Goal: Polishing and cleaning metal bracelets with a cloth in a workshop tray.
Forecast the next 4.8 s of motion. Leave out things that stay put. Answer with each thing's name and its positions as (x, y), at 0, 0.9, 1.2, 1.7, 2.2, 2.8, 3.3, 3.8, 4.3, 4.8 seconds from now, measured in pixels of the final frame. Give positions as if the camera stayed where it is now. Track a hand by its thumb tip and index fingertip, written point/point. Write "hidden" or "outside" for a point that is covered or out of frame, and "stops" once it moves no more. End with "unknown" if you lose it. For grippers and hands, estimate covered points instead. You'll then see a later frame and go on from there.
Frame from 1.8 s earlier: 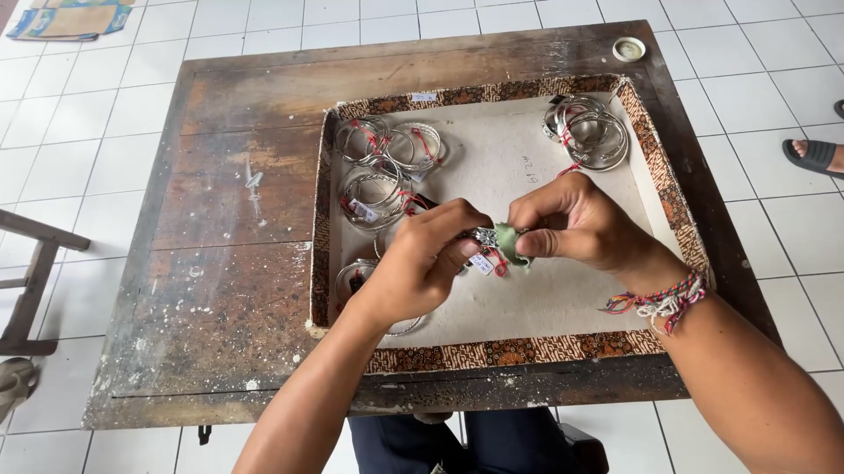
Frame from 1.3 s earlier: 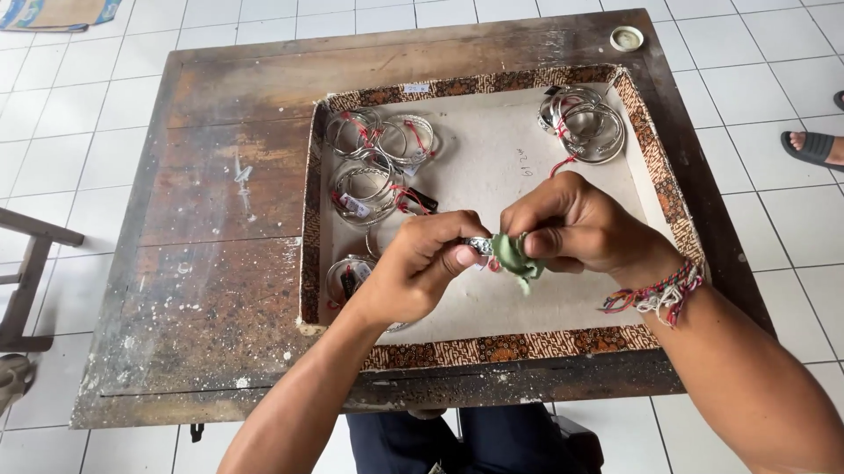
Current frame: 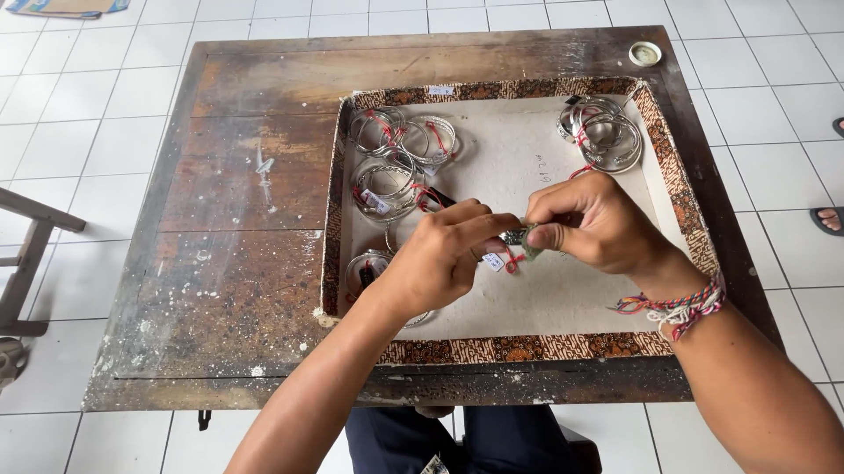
green polishing cloth: (530, 242) (518, 247) (535, 238) (519, 239) (519, 232) (535, 233) (505, 233) (529, 180) (515, 191) (506, 179)
engraved silver cuff bracelet: (512, 237) (501, 220) (513, 243) (501, 232) (508, 234) (518, 219) (497, 218) (504, 226) (509, 216) (503, 211)
left hand: (502, 238)/(525, 228) (512, 259)/(510, 262) (501, 248)/(507, 260) (512, 252)/(517, 242) (496, 239)/(491, 254) (478, 216)/(497, 227) (496, 236)/(483, 252) (497, 221)/(501, 255) (512, 226)/(513, 251) (513, 225)/(510, 244)
right hand: (518, 234)/(539, 249) (505, 239)/(523, 249) (539, 240)/(541, 244) (515, 235)/(527, 249) (524, 238)/(525, 244) (531, 228)/(527, 239) (495, 237)/(517, 246) (501, 196)/(501, 201) (501, 187)/(509, 182) (518, 193)/(520, 168)

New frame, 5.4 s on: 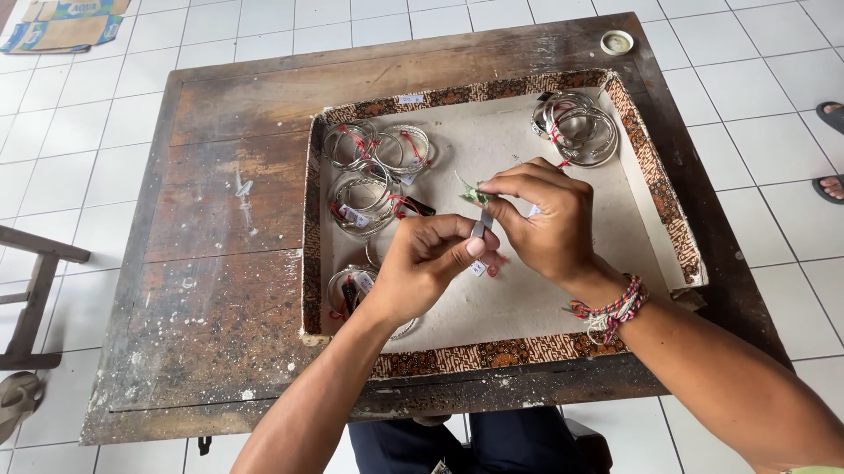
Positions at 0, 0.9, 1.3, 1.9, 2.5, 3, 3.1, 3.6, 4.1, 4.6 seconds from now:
green polishing cloth: (477, 196) (476, 192) (474, 197) (477, 199) (478, 196) (489, 180) (492, 181) (476, 192) (487, 170) (486, 178)
engraved silver cuff bracelet: (481, 224) (479, 221) (480, 224) (484, 225) (488, 225) (489, 210) (490, 212) (471, 230) (473, 203) (467, 210)
left hand: (494, 241)/(498, 256) (482, 228)/(486, 250) (490, 237)/(490, 255) (487, 241)/(488, 260) (483, 235)/(484, 257) (489, 246)/(490, 229) (492, 251)/(489, 229) (497, 246)/(463, 240) (468, 219)/(463, 213) (472, 223)/(462, 200)
right hand: (482, 195)/(481, 189) (485, 193)/(485, 186) (482, 198)/(483, 195) (484, 196)/(484, 197) (491, 190)/(485, 194) (491, 184)/(495, 186) (501, 178)/(498, 181) (496, 190)/(481, 195) (503, 172)/(502, 176) (499, 172)/(494, 180)

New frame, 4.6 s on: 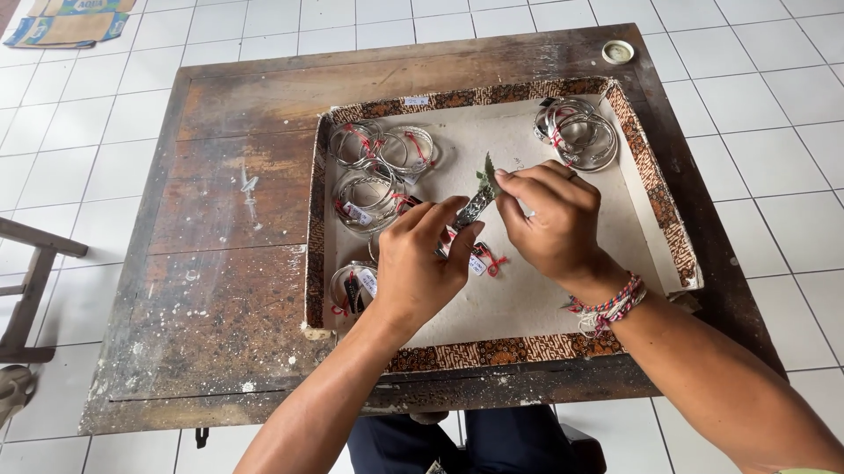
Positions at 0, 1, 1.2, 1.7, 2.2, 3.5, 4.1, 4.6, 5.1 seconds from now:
green polishing cloth: (489, 179) (518, 164) (505, 193) (634, 142) (618, 143) (481, 221) (493, 207) (514, 164) (534, 142)
engraved silver cuff bracelet: (471, 209) (461, 195) (470, 210) (612, 176) (606, 181) (603, 178) (603, 178) hidden hidden
round silver bangle with tag: (388, 242) (388, 242) (388, 242) (388, 242) (388, 242) (388, 242) (412, 234) (439, 199) (494, 161)
left hand: (475, 222)/(466, 200) (462, 216)/(448, 206) (475, 229)/(467, 210) (448, 210)/(449, 192) (455, 218)/(455, 201) outside (410, 263)/(409, 266) (418, 217)/(421, 206) (461, 147)/(467, 149)
right hand: (503, 173)/(498, 181) (530, 164)/(516, 149) (492, 203)/(487, 186) (616, 150)/(619, 137) (605, 153)/(607, 138) (487, 221)/(465, 219) (500, 206)/(502, 194) (535, 148)/(524, 143) (562, 124)/(544, 112)

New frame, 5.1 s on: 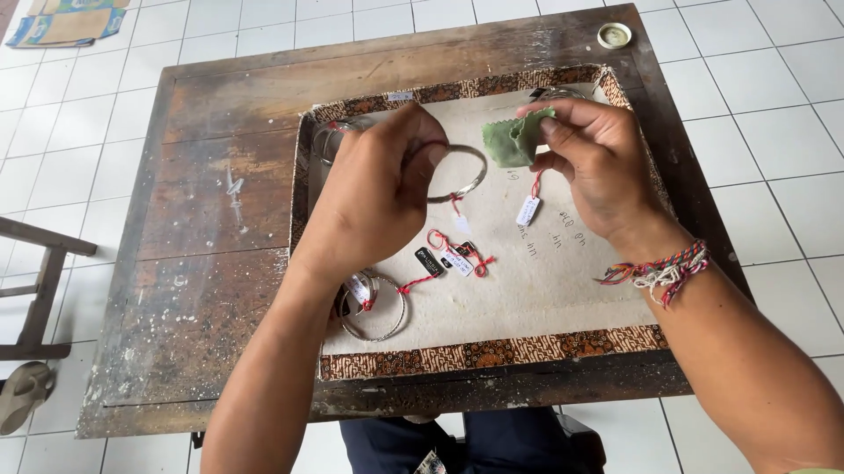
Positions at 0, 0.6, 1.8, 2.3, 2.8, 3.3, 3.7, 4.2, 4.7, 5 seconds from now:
green polishing cloth: (516, 138) (510, 156) (504, 159) (497, 169) (530, 121) (515, 132) (500, 156) (487, 174) (501, 172) (502, 205)
round silver bangle with tag: (450, 172) (472, 166) (492, 173) (510, 191) (512, 169) (497, 164) (494, 174) (493, 195) (479, 180) (482, 184)
left hand: (433, 150)/(438, 152) (438, 144)/(452, 146) (482, 173)/(503, 189) (515, 194)/(514, 232) (494, 198)/(513, 223) (487, 187)/(506, 207) (486, 187)/(505, 210) (499, 195)/(505, 233) (466, 182)/(482, 205) (459, 176)/(469, 207)
right hand: (542, 120)/(524, 107) (538, 131)/(507, 117) (504, 157)/(500, 160) (498, 183)/(500, 166) (539, 125)/(532, 130) (527, 141)/(510, 110) (515, 164)/(506, 134) (515, 181)/(490, 175) (512, 171)/(504, 151) (510, 188)/(496, 194)

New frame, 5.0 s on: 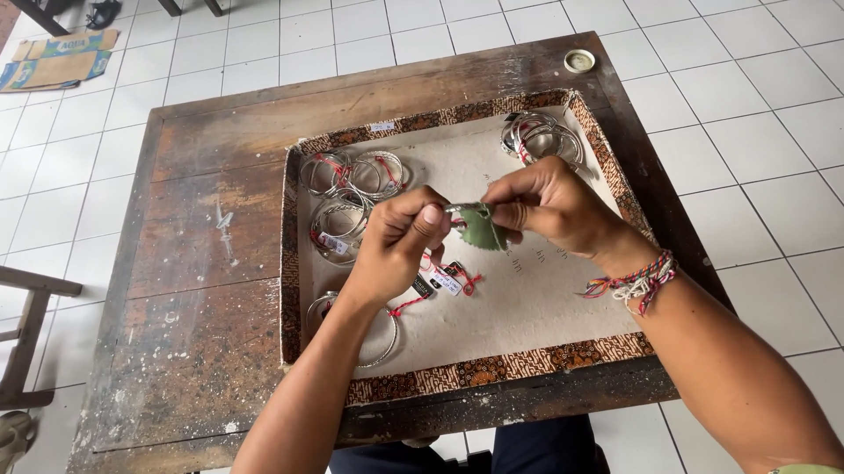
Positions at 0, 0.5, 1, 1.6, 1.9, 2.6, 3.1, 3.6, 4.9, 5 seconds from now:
green polishing cloth: (483, 228) (488, 268) (490, 244) (504, 239) (496, 233) (485, 233) (499, 247) (492, 236) (492, 241) (495, 248)
round silver bangle with tag: (463, 209) (472, 242) (471, 222) (466, 222) (465, 225) (464, 215) (463, 235) (469, 222) (458, 227) (455, 236)
left hand: (440, 204)/(451, 231) (458, 226)/(454, 248) (462, 220)/(461, 240) (442, 213)/(446, 244) (454, 221)/(459, 242) (458, 212)/(457, 237) (443, 220)/(424, 263) (464, 229)/(431, 263) (436, 216)/(434, 256) (428, 220)/(418, 257)
right hand: (490, 211)/(477, 218) (491, 260)/(482, 257) (472, 223)/(471, 239) (491, 218)/(492, 234) (488, 211)/(491, 228) (476, 211)/(479, 228) (486, 225)/(484, 240) (484, 220)/(483, 237) (482, 222)/(484, 236) (485, 230)/(481, 238)

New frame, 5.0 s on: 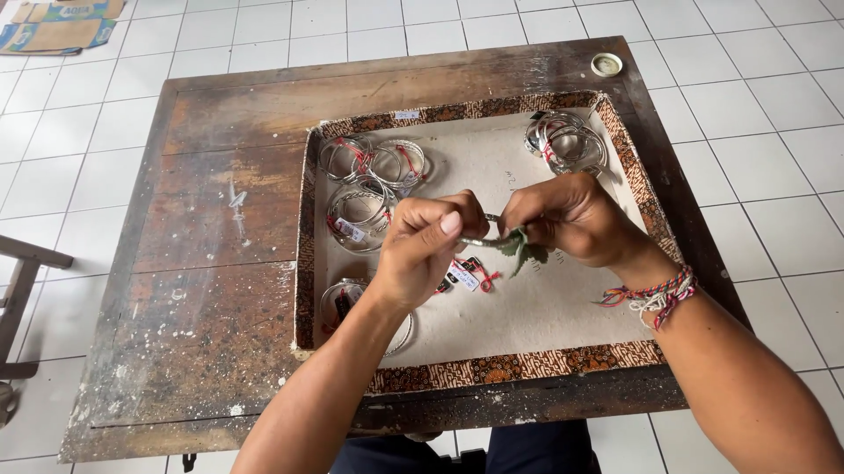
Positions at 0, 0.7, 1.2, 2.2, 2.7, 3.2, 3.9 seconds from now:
green polishing cloth: (522, 249) (516, 195) (513, 185) (504, 184) (502, 193) (503, 183) (495, 199)
round silver bangle with tag: (484, 233) (497, 199) (509, 203) (508, 208) (510, 214) (514, 206) (505, 215)
left hand: (460, 215)/(444, 253) (495, 214)/(512, 214) (517, 235)/(517, 243) (524, 244)/(524, 244) (515, 228)/(523, 245) (519, 239)/(524, 244) (508, 223)/(510, 242)
right hand: (514, 230)/(507, 238) (513, 179)/(512, 172) (521, 168)/(523, 165) (518, 174)/(521, 167) (513, 182)/(509, 185) (514, 175)/(516, 168) (517, 187)/(498, 193)

